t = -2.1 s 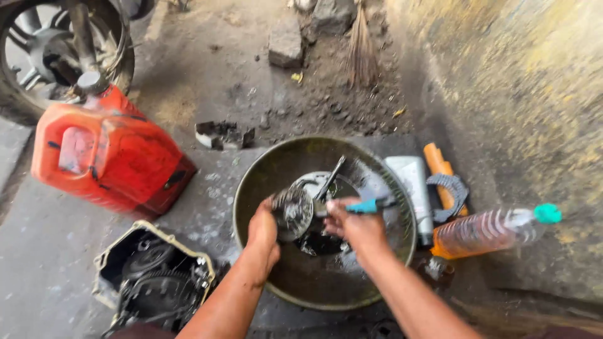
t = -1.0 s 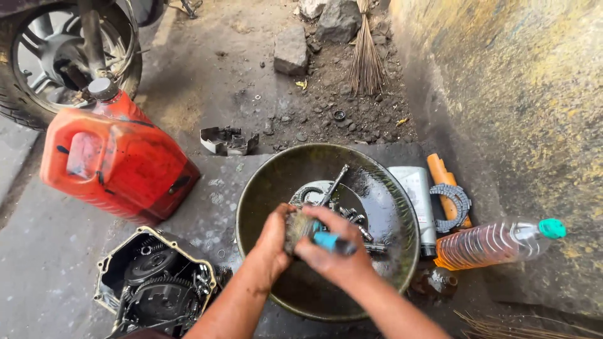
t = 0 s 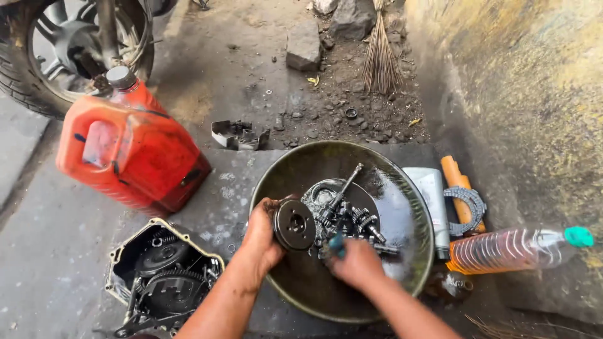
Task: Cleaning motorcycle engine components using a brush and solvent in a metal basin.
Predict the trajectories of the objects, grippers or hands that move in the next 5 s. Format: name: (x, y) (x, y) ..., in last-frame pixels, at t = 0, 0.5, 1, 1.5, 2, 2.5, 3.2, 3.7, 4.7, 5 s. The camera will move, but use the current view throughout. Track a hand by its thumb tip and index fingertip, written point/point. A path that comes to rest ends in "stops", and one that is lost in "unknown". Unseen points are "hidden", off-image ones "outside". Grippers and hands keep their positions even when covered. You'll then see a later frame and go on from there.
blue-handled paintbrush: (335, 248) (315, 222) (324, 221) (349, 202) (360, 203) (341, 240) (348, 203) (345, 220) (359, 210) (343, 217)
round metal clutch hub: (293, 225) (298, 236) (299, 235) (307, 229) (315, 231) (300, 223) (307, 226) (301, 224) (314, 231) (311, 234)
left hand: (275, 200)/(295, 196) (290, 199)/(318, 216) (292, 197)/(313, 211) (294, 202)/(311, 202) (303, 196)/(320, 219) (298, 202)/(301, 200) (293, 195)/(317, 213) (304, 210)/(298, 201) (303, 201)/(318, 211) (304, 204)/(315, 203)
right hand: (327, 253)/(336, 242) (312, 218)/(321, 216) (339, 210)/(349, 212) (318, 225)/(332, 224) (340, 207)/(349, 207) (339, 253)/(341, 238) (325, 215)/(334, 210) (338, 228)/(350, 225) (331, 216)/(331, 204) (317, 224)/(318, 213)

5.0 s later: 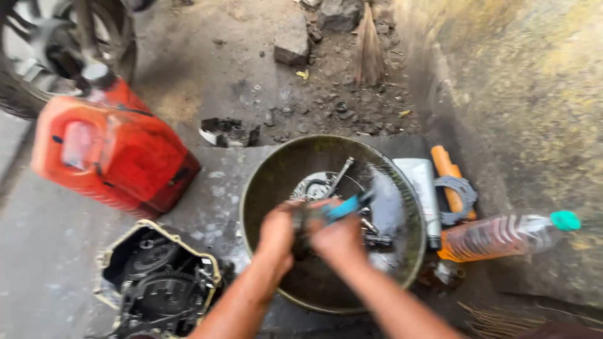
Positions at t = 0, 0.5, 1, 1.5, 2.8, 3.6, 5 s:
blue-handled paintbrush: (332, 213) (339, 210) (317, 218) (336, 214) (346, 199) (343, 191) (348, 190)
round metal clutch hub: (301, 231) (306, 226) (288, 230) (295, 229) (300, 227) (302, 234) (303, 218)
left hand: (292, 201)/(303, 200) (307, 199)/(318, 199) (284, 189)/(298, 197) (293, 213)/(295, 199) (292, 198)/(305, 206) (304, 230)/(305, 218) (301, 213)/(298, 202)
right hand: (305, 221)/(306, 210) (316, 221)/(319, 207) (296, 224)/(302, 215) (330, 223)/(339, 217) (324, 206)/(328, 204) (316, 203)/(322, 198) (305, 198)/(310, 190)

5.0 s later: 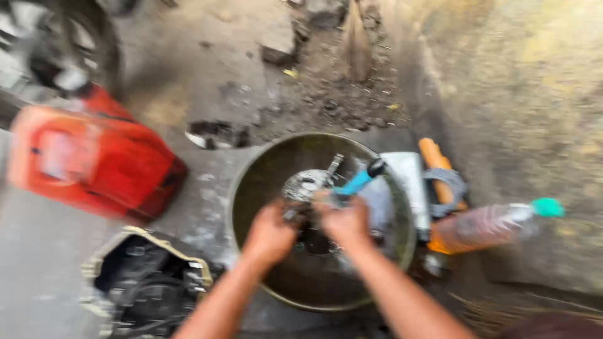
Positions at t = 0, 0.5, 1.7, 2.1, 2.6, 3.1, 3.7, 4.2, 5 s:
blue-handled paintbrush: (345, 191) (321, 233) (330, 183) (346, 202) (354, 203) (345, 222) (325, 249) (341, 229) (367, 191)
round metal clutch hub: (301, 222) (285, 214) (295, 226) (318, 234) (325, 237) (316, 232) (282, 226) (299, 227) (312, 229)
left hand: (300, 217)/(296, 206) (290, 218)/(284, 209) (288, 199)/(302, 198) (306, 203)/(326, 203) (310, 210)/(327, 209) (304, 207)/(319, 199) (251, 202)/(268, 205) (276, 196)/(298, 200) (315, 232)/(315, 215)
right hand: (302, 202)/(306, 194) (320, 237)/(329, 229) (318, 186)/(316, 185) (324, 217)/(324, 208) (340, 216)/(339, 206) (332, 219)/(338, 211) (328, 258)/(327, 242) (329, 232)/(331, 216) (332, 213)/(346, 208)

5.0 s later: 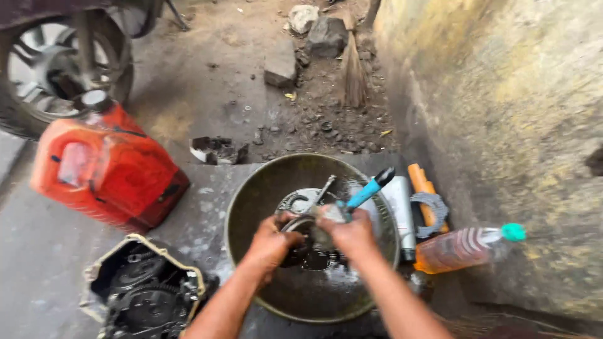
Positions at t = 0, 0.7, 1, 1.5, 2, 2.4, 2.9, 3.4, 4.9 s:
blue-handled paintbrush: (351, 204) (310, 271) (338, 214) (333, 217) (340, 216) (344, 212) (317, 247) (331, 213) (321, 215)
round metal clutch hub: (300, 236) (285, 234) (294, 233) (294, 236) (298, 238) (300, 241) (284, 231) (296, 238) (294, 244)
left hand: (302, 239)/(304, 224) (282, 226)/(280, 205) (297, 231)/(290, 215) (288, 237)/(289, 215) (300, 238)/(297, 225) (303, 244)/(292, 237) (282, 225)/(270, 207) (301, 226)/(298, 221) (284, 217)/(298, 214)
right hand: (318, 222)/(332, 218) (317, 276)/(310, 254) (311, 224)/(310, 213) (304, 224)/(308, 214) (308, 224)/(313, 218) (322, 219)/(341, 223) (306, 252)/(318, 255) (304, 221)/(309, 212) (304, 220)/(310, 211)

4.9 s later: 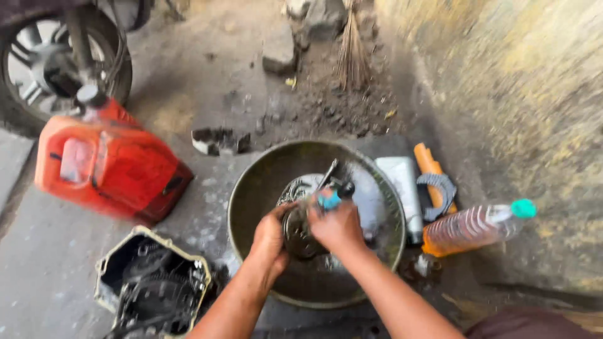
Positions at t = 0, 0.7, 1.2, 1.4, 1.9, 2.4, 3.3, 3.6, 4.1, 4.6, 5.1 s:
blue-handled paintbrush: (325, 202) (334, 197) (333, 222) (337, 193) (338, 201) (340, 197) (344, 196) (347, 198) (339, 199) (334, 202) (336, 214)
round metal clutch hub: (300, 232) (291, 226) (283, 220) (301, 228) (307, 225) (305, 225) (306, 223) (307, 223) (302, 226) (300, 220) (294, 214)
left hand: (288, 205)/(303, 202) (272, 185)/(308, 202) (281, 207)/(291, 209) (299, 213)/(303, 204) (298, 221)/(291, 201) (302, 219)/(307, 214) (299, 200)/(304, 218) (294, 198)/(307, 212) (289, 190)/(312, 198) (291, 190)/(308, 191) (279, 181)/(300, 182)
right hand: (308, 208)/(313, 198) (310, 202)/(316, 197) (321, 232)/(325, 229) (314, 202)/(317, 192) (314, 205)/(317, 198) (313, 209)/(317, 201) (319, 205)/(323, 198) (325, 205)/(329, 197) (312, 203)/(317, 195) (310, 201)/(313, 194) (326, 225)/(323, 218)

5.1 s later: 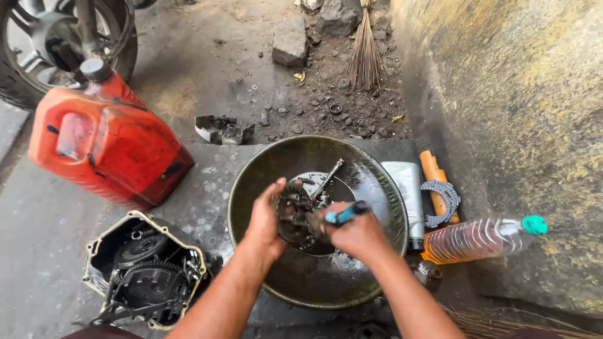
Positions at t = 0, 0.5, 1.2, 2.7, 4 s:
blue-handled paintbrush: (335, 218) (331, 227) (335, 229) (302, 236) (351, 207)
round metal clutch hub: (293, 215) (291, 215) (293, 217) (297, 215) (324, 230)
left hand: (280, 180)/(302, 183) (280, 184)/(300, 192) (281, 184)/(301, 192) (286, 190)/(295, 183) (326, 218)/(328, 209)
right hand: (324, 228)/(321, 220) (312, 227)/(311, 216) (317, 224)/(315, 213) (303, 241)/(300, 225) (322, 224)/(327, 207)

